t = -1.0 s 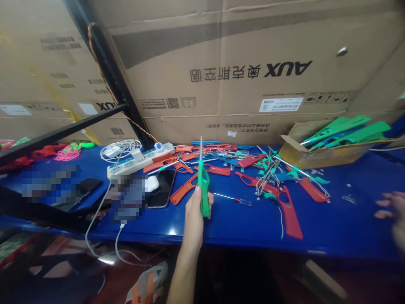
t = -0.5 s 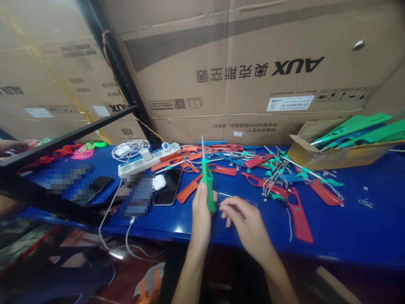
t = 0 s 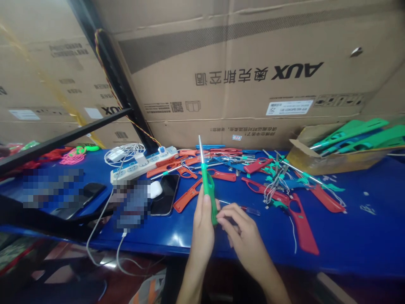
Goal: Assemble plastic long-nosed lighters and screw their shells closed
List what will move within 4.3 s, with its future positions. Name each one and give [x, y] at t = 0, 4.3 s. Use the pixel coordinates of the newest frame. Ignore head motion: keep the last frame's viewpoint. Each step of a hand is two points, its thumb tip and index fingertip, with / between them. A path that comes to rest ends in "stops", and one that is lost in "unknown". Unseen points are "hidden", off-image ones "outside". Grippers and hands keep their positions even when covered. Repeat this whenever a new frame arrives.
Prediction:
green long-nosed lighter: [208, 183] [193, 190]
left hand: [207, 194]/[209, 186] [206, 196]/[205, 194]
right hand: [221, 218]/[216, 224] [277, 231]/[283, 212]

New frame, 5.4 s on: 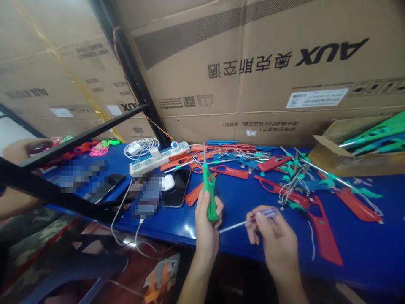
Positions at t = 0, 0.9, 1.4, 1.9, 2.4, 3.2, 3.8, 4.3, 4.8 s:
green long-nosed lighter: [208, 186] [212, 185] [220, 185] [219, 184] stops
purple-handled screwdriver: [252, 219] [250, 216] [262, 219] [259, 218] [254, 211] [257, 218] [251, 216] [255, 213] [253, 212]
left hand: [209, 189]/[214, 201] [215, 189]/[218, 198] [224, 192]/[225, 189] [221, 191]/[225, 190] [220, 191]/[222, 193] [220, 192]/[222, 189] [220, 192]/[222, 190] [221, 192]/[222, 191] [221, 192]/[221, 195]
right hand: [256, 211]/[253, 214] [254, 213]/[250, 212] [281, 218]/[278, 202] [277, 215]/[272, 202] [274, 214]/[268, 196] [269, 211]/[265, 206] [275, 214]/[270, 197] [275, 214]/[273, 198] [272, 214]/[274, 199]

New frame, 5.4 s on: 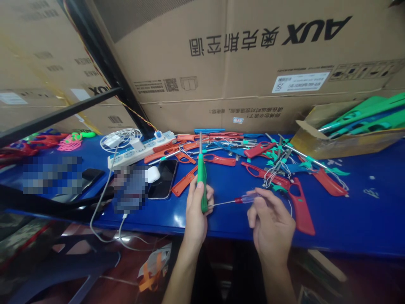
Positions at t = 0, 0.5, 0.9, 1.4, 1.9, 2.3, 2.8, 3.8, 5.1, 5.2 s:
green long-nosed lighter: [202, 174] [202, 174] [204, 174] [204, 174] [203, 174] [201, 173] [199, 173] [202, 172] [256, 129] [255, 134]
purple-handled screwdriver: [239, 200] [238, 200] [239, 199] [238, 198] [237, 198] [234, 202] [233, 204] [237, 207] [218, 193] [219, 191]
left hand: [206, 180]/[208, 183] [204, 180]/[208, 181] [206, 181]/[209, 177] [205, 180]/[208, 178] [205, 180]/[207, 180] [204, 180]/[205, 182] [201, 179]/[203, 187] [206, 181]/[204, 177] [228, 196]/[225, 179] [211, 194]/[213, 183]
right hand: [256, 197]/[257, 189] [256, 198]/[255, 188] [255, 198]/[257, 185] [257, 199]/[256, 183] [253, 199]/[254, 181] [248, 200]/[247, 188] [240, 202]/[239, 197] [242, 191]/[254, 217] [256, 143]/[264, 152] [255, 142]/[263, 152]

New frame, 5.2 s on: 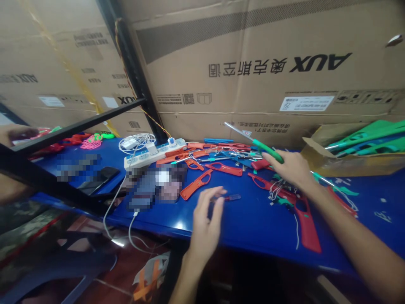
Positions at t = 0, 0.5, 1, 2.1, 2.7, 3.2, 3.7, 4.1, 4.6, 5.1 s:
green long-nosed lighter: [263, 147] [260, 156] [272, 154] [273, 152] [278, 148] [273, 151] [276, 149] [314, 134] [337, 136] [360, 139]
left hand: [218, 200]/[221, 190] [166, 176]/[164, 171] [168, 172]/[164, 158] [234, 159]/[230, 163] [243, 182]/[237, 186] [244, 183]/[238, 187] [242, 182]/[235, 187] [238, 181]/[233, 185] stops
right hand: [263, 155]/[270, 165] [263, 161]/[268, 168] [271, 159]/[274, 170] [272, 158]/[279, 172] [277, 156]/[288, 171] [273, 159]/[276, 169] [274, 155]/[279, 168] [308, 149]/[309, 151] unknown

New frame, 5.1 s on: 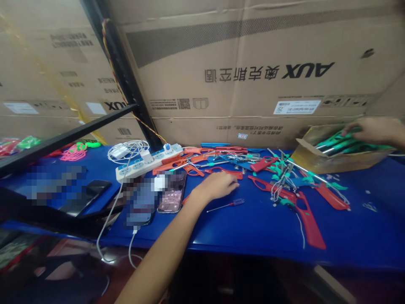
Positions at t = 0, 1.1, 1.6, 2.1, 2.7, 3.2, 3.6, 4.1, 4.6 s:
orange lighter shell half: [197, 195] [197, 195] [197, 195] [212, 190] [211, 183] stops
red lighter shell half: [270, 187] [270, 187] [270, 187] [269, 187] [265, 173] [246, 212] stops
blue lighter shell half: hidden hidden hidden hidden hidden hidden hidden [248, 158] [241, 177]
left hand: [237, 185]/[234, 189] [222, 175]/[225, 165] [213, 177]/[208, 175] [225, 183]/[222, 185] [210, 156]/[208, 158] [211, 164]/[209, 164] [209, 168]/[209, 169] [220, 164]/[220, 168] [221, 169]/[220, 174]
right hand: [343, 110]/[343, 129] [262, 173]/[254, 175] [258, 179]/[255, 179] [257, 180]/[255, 179] [266, 169]/[261, 163] [241, 209]/[233, 211] [259, 180]/[249, 179] [262, 167]/[256, 168] [245, 185]/[237, 174]

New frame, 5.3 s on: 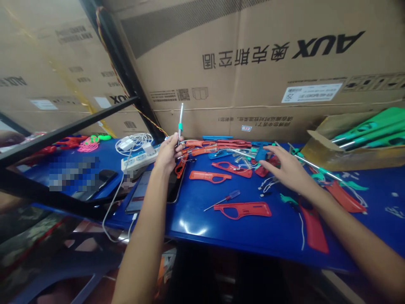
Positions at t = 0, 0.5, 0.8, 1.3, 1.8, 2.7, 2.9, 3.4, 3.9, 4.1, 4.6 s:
metal nozzle tube with green collar and wires: [180, 127] [169, 116] [185, 119] [218, 132] [222, 137] [217, 137] [216, 137] [207, 136] [214, 133] [212, 138] [213, 142]
left hand: [183, 131]/[182, 139] [167, 127]/[174, 126] [185, 129]/[189, 122] [227, 144]/[227, 139] [235, 148]/[236, 145] [229, 144]/[230, 139] [229, 145]/[232, 140] [227, 142]/[225, 136] [232, 145]/[230, 142] [234, 145]/[229, 143] [236, 147]/[231, 147]
right hand: [261, 160]/[261, 149] [258, 162]/[256, 154] [246, 171]/[240, 161] [241, 178]/[232, 165] [246, 171]/[243, 175] [233, 180]/[226, 171] [240, 174]/[235, 185] [251, 161]/[235, 175] [250, 164]/[253, 180] [249, 166]/[248, 178] [250, 167]/[244, 168]

